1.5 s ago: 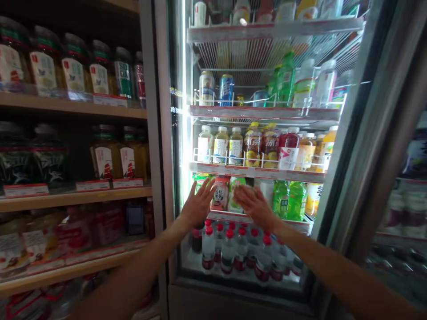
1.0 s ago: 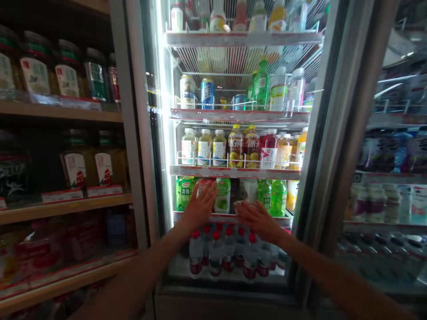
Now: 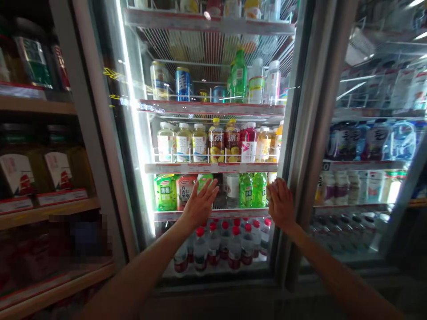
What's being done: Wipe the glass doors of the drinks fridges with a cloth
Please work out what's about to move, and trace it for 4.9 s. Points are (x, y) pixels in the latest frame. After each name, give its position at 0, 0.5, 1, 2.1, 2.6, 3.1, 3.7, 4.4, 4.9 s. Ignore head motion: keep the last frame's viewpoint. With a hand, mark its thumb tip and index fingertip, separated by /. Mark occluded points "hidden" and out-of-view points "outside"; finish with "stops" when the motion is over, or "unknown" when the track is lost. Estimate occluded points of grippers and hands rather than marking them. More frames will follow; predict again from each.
small pale wiping cloth: (272, 191) (270, 177) (249, 172) (178, 201) (161, 218) (161, 210) (200, 208) (235, 181) (242, 184)
left hand: (211, 203)/(219, 189) (208, 201)/(215, 186) (197, 194)/(201, 179) (145, 208)/(150, 191) (128, 218)/(140, 200) (126, 217)/(137, 199) (166, 215)/(174, 198) (193, 207)/(201, 192) (206, 206)/(214, 191)
right hand: (270, 196)/(269, 183) (269, 183)/(267, 169) (251, 182)/(243, 171) (184, 205)/(172, 200) (164, 219)/(154, 216) (163, 219)/(154, 217) (205, 216)/(193, 212) (238, 196)/(228, 187) (246, 198)/(236, 187)

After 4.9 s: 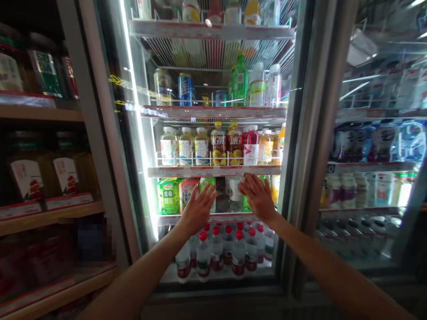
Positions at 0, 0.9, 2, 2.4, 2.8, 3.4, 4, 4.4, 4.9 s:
small pale wiping cloth: (245, 187) (277, 165) (189, 202) (175, 189) (160, 184) (169, 169) (211, 180) (233, 181) (257, 166)
left hand: (208, 210)/(217, 194) (219, 199)/(226, 185) (154, 207)/(160, 190) (141, 208)/(148, 190) (130, 208)/(138, 188) (139, 195)/(145, 178) (176, 180)/(178, 163) (189, 181)/(189, 163) (199, 191)/(202, 173)
right hand: (248, 201)/(238, 190) (273, 176)/(273, 162) (196, 203)/(183, 198) (179, 193)/(169, 188) (164, 194)/(153, 189) (175, 185)/(162, 178) (216, 184)/(204, 178) (240, 181)/(227, 175) (259, 175)/(252, 163)

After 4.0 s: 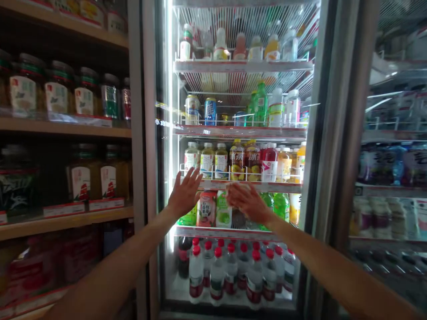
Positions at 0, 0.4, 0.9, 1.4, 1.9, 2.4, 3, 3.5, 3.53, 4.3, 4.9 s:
small pale wiping cloth: (232, 194) (253, 196) (278, 183) (298, 186) (296, 188) (243, 199) (208, 235) (195, 238) (195, 231) (205, 243) (235, 201)
left hand: (200, 191)/(202, 175) (211, 193)/(212, 176) (220, 203)/(224, 186) (219, 210)/(222, 192) (214, 222)/(218, 206) (199, 229)/(203, 212) (178, 236)/(185, 218) (162, 242)/(171, 222) (162, 241)/(171, 221) (175, 240)/(184, 221) (204, 233)/(211, 215)
right hand: (237, 198)/(226, 191) (260, 196)/(248, 189) (280, 191)/(273, 179) (294, 197)/(293, 184) (292, 200)/(291, 186) (246, 212)/(238, 202) (213, 233)/(203, 230) (198, 241)/(188, 237) (198, 238)/(188, 234) (210, 242)/(199, 240) (237, 218)/(229, 209)

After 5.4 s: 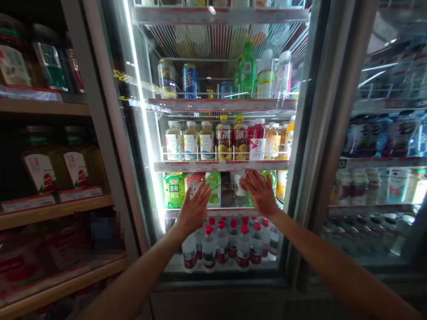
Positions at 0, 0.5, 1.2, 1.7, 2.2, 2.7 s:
small pale wiping cloth: (245, 182) (255, 202) (276, 194) (282, 193) (281, 185) (278, 175)
left hand: (206, 207)/(210, 191) (220, 207)/(226, 192) (230, 211)/(238, 197) (235, 211)/(244, 198) (233, 208)/(242, 194) (234, 203)/(242, 188)
right hand: (248, 196)/(239, 187) (260, 208)/(250, 199) (278, 201)/(272, 187) (284, 198)/(281, 184) (280, 191)/(279, 177) (278, 183)/(276, 169)

